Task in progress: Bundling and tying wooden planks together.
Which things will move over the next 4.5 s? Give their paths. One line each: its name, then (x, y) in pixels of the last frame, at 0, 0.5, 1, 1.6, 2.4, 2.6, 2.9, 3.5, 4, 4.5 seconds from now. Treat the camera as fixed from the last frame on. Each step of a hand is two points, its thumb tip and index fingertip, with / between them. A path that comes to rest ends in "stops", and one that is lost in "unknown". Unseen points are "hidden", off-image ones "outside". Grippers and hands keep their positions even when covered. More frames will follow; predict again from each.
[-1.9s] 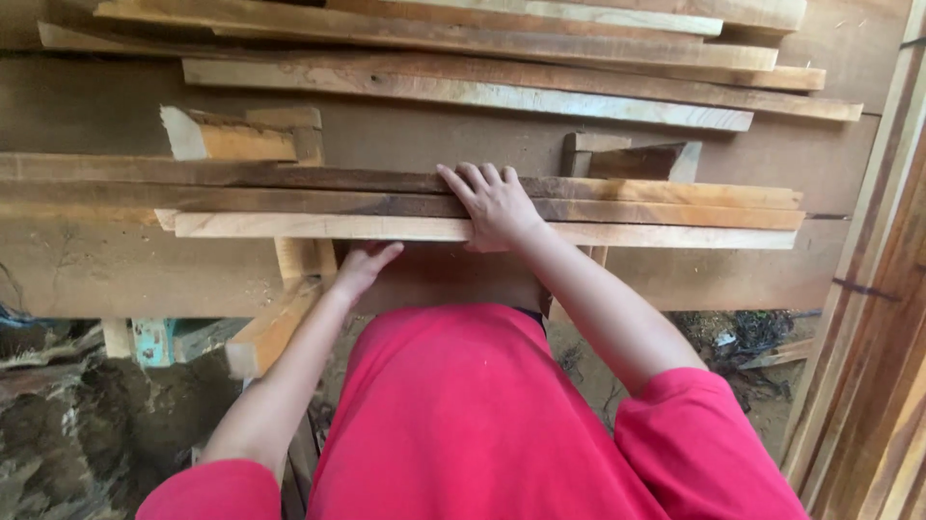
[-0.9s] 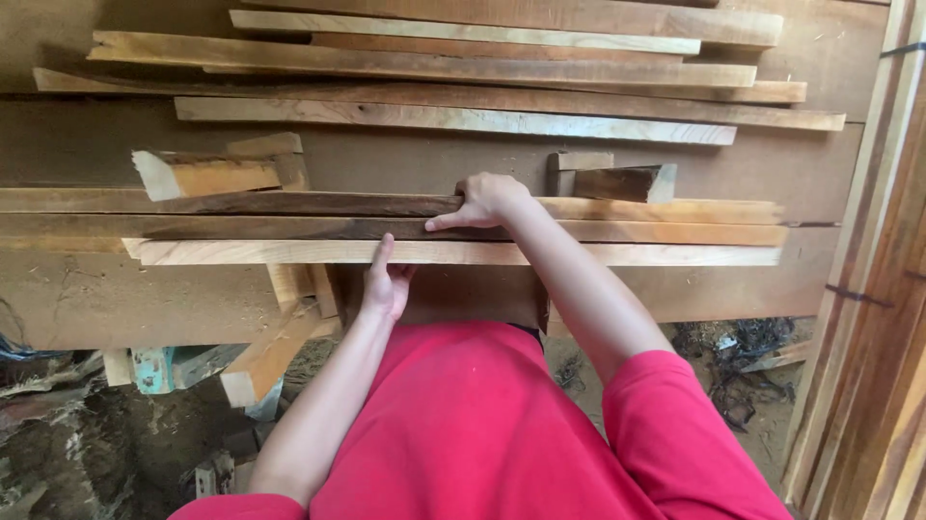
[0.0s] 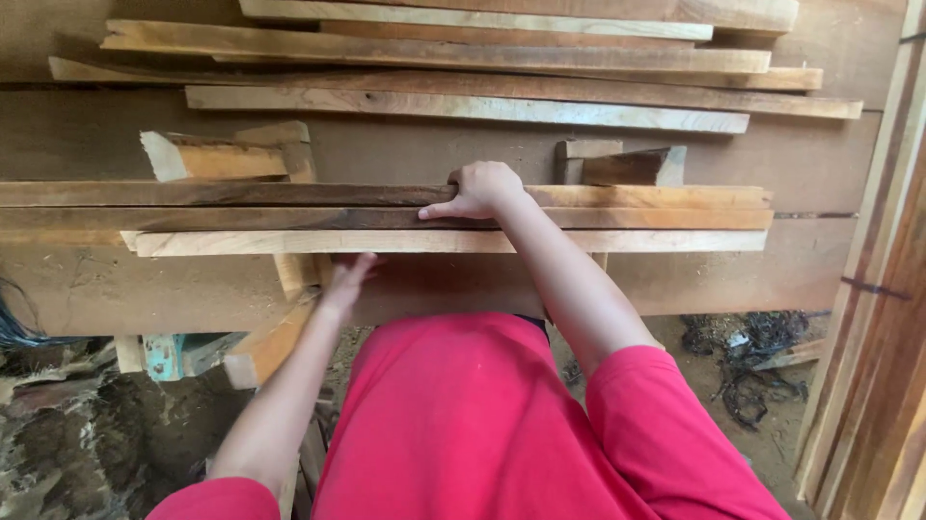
bundle of long wooden planks: (391, 218) (387, 215) (386, 214) (389, 215) (384, 206) (389, 207) (387, 208) (380, 208) (372, 208) (371, 208)
left hand: (375, 252)/(359, 263) (348, 218)/(359, 212) (352, 209)/(373, 207) (354, 211)/(373, 207) (339, 207)/(380, 205) (345, 208)/(379, 209) (347, 210)/(380, 209) (346, 214)/(382, 211) (344, 213)/(384, 206) (357, 215)/(395, 212)
right hand: (423, 220)/(455, 194) (439, 256)/(425, 170) (423, 231)/(440, 181) (411, 208)/(446, 196) (416, 257)/(413, 170) (429, 256)/(429, 173) (429, 253)/(427, 174) (422, 252)/(405, 169) (401, 250)/(380, 172) (407, 252)/(381, 173)

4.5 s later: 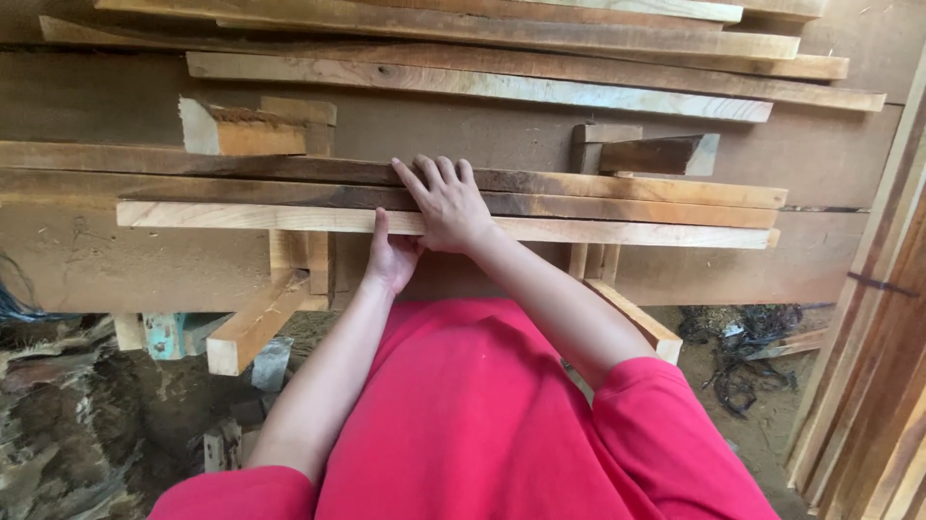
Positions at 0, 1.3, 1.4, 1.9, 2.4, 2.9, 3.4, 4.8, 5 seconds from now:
left hand: (373, 204)/(410, 201) (377, 189)/(392, 202) (380, 202)/(401, 223) (414, 247)/(421, 166) (421, 246)/(424, 165) (420, 242)/(424, 163) (420, 243)/(429, 163) (394, 202)/(417, 209) (389, 192)/(416, 201)
right hand: (424, 243)/(400, 161) (443, 188)/(478, 176) (454, 194)/(472, 168) (472, 254)/(463, 169) (474, 253)/(467, 169) (474, 251)/(466, 167) (474, 250)/(466, 165) (415, 210)/(445, 174) (438, 269)/(435, 168)

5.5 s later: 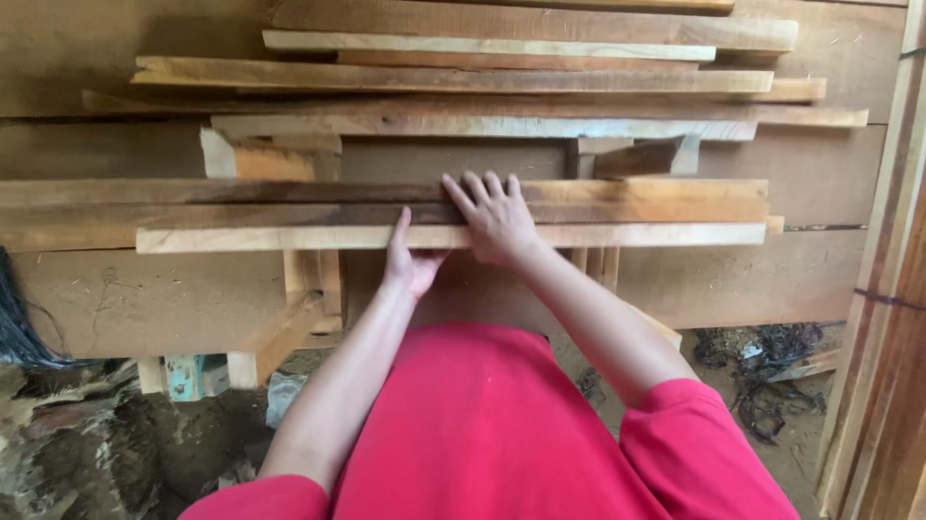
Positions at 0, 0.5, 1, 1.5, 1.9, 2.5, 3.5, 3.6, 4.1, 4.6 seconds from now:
bundle of long wooden planks: (398, 215) (395, 216) (395, 217) (397, 212) (394, 211) (395, 243) (400, 261) (400, 265) (401, 255) (408, 258)
left hand: (403, 204)/(425, 212) (391, 203)/(422, 216) (391, 211)/(408, 218) (426, 168)/(413, 157) (426, 185)/(390, 195) (427, 219)/(391, 226) (424, 240)/(394, 241) (422, 245)/(397, 225) (428, 294)/(433, 217) (434, 293)/(436, 221)
right hand: (482, 236)/(447, 177) (444, 254)/(446, 176) (413, 226)/(436, 192) (432, 199)/(463, 189) (449, 197)/(487, 191) (445, 231)/(481, 221) (446, 247)/(483, 240) (445, 249)/(476, 239) (451, 243)/(482, 234) (465, 241)/(483, 223)

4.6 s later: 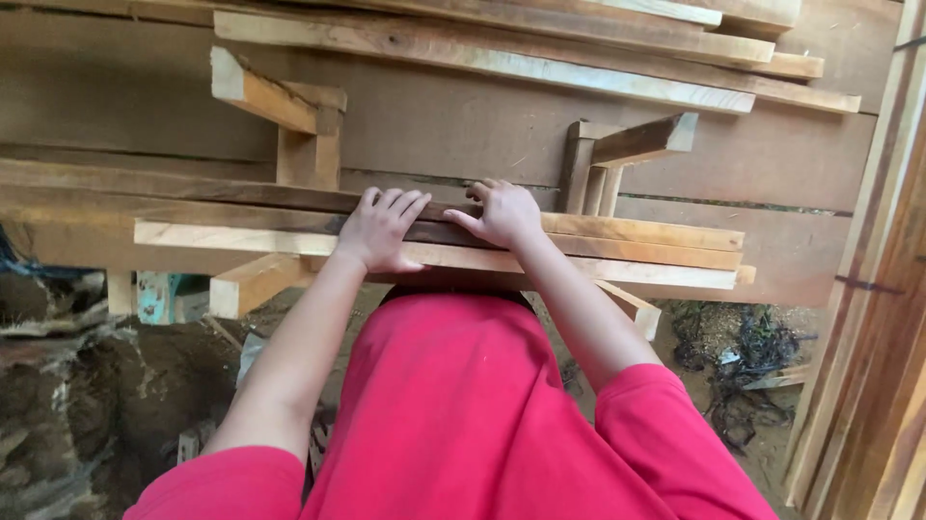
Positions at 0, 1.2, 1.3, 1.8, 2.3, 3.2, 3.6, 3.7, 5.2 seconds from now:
bundle of long wooden planks: (394, 231) (384, 235) (384, 232) (385, 225) (338, 226) (227, 220) stops
left hand: (418, 268)/(426, 194) (424, 271)/(428, 201) (424, 271)/(427, 202) (420, 269)/(428, 193) (375, 219)/(386, 186) (137, 229)/(132, 198) (27, 250)/(31, 240) (21, 260)/(11, 250) (61, 260)/(71, 261)
right hand: (455, 216)/(474, 199) (428, 277)/(441, 200) (428, 275)/(439, 199) (427, 269)/(441, 194) (377, 215)/(383, 181) (147, 201)/(149, 166) (38, 211)/(15, 181) outside (10, 285)/(21, 271)

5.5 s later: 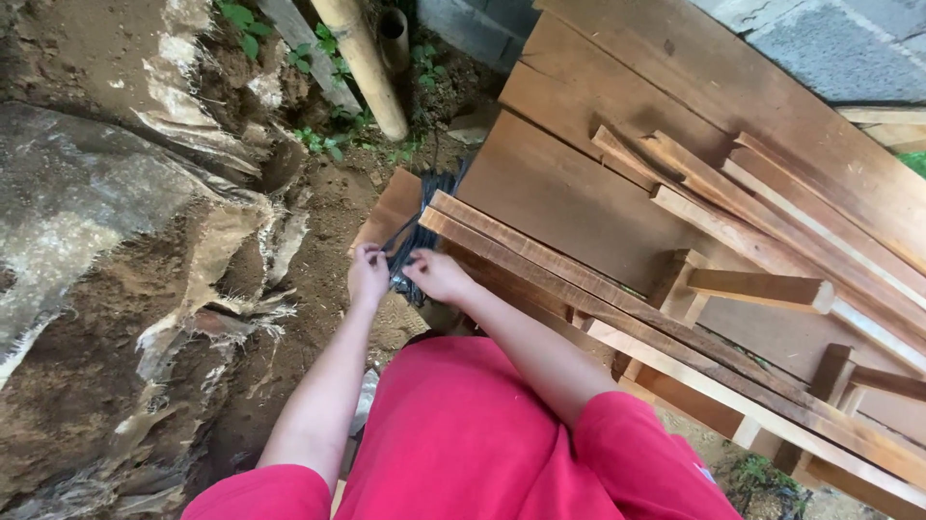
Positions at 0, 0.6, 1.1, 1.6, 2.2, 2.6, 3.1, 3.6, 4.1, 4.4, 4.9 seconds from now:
black plastic tying strip: (396, 237) (406, 218) (483, 267) (554, 286) (649, 317) (638, 323) (638, 331) (613, 348) stops
left hand: (385, 257)/(379, 250) (400, 267)/(408, 265) (410, 265)/(404, 259) (425, 262)/(410, 255) (643, 330)/(639, 346) (600, 368)/(595, 372) (569, 331)/(574, 329) (567, 329)/(573, 323) (563, 324)/(564, 321) (557, 329)/(556, 327) (548, 342)/(567, 347)
right hand: (408, 273)/(413, 259) (395, 236)/(391, 235) (480, 207)/(464, 169) (607, 254)/(595, 230) (676, 231)/(661, 231) (672, 225)/(661, 228) (678, 223)/(668, 214) (591, 290)/(584, 287) (612, 302)/(592, 283) (591, 288)/(592, 292) (624, 279)/(621, 278)

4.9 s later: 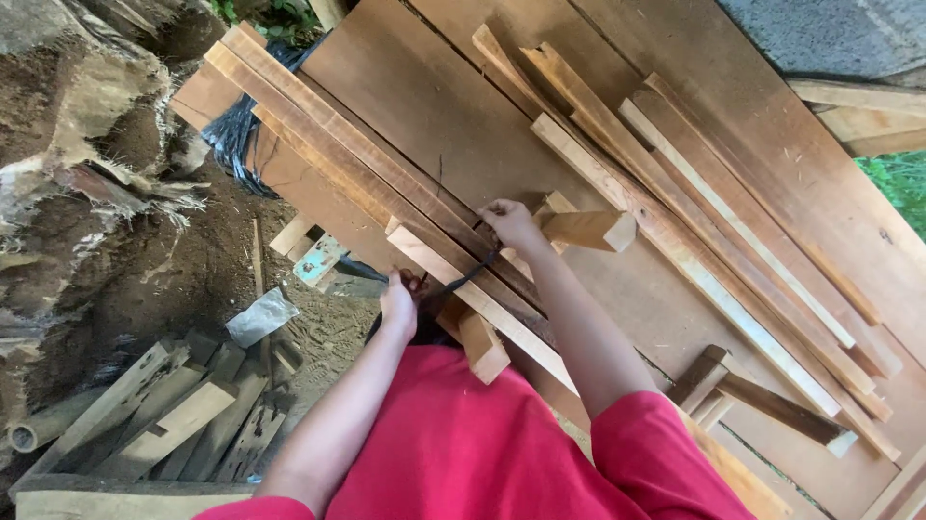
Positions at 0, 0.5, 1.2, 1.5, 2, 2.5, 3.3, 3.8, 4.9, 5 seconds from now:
black plastic tying strip: (462, 280) (464, 288) (474, 289) (470, 287) (468, 289) (474, 285) (473, 294) (478, 291) (502, 299) (504, 299)
left hand: (390, 265)/(410, 275) (335, 301)/(351, 314) (429, 284)/(431, 275) (424, 302)/(415, 310) (403, 291)/(411, 299) (427, 274)/(417, 268) (423, 271)/(418, 270) (423, 271)/(420, 275) (410, 286)/(405, 308) (410, 285)/(406, 301)
right hand: (485, 214)/(486, 214) (490, 225)/(489, 220) (488, 226)/(483, 224) (486, 225)/(482, 225) (492, 219)/(490, 218) (490, 222)/(485, 219) (492, 225)/(486, 220) (494, 226)/(489, 222) (506, 245)/(508, 252) (504, 246)/(506, 257)

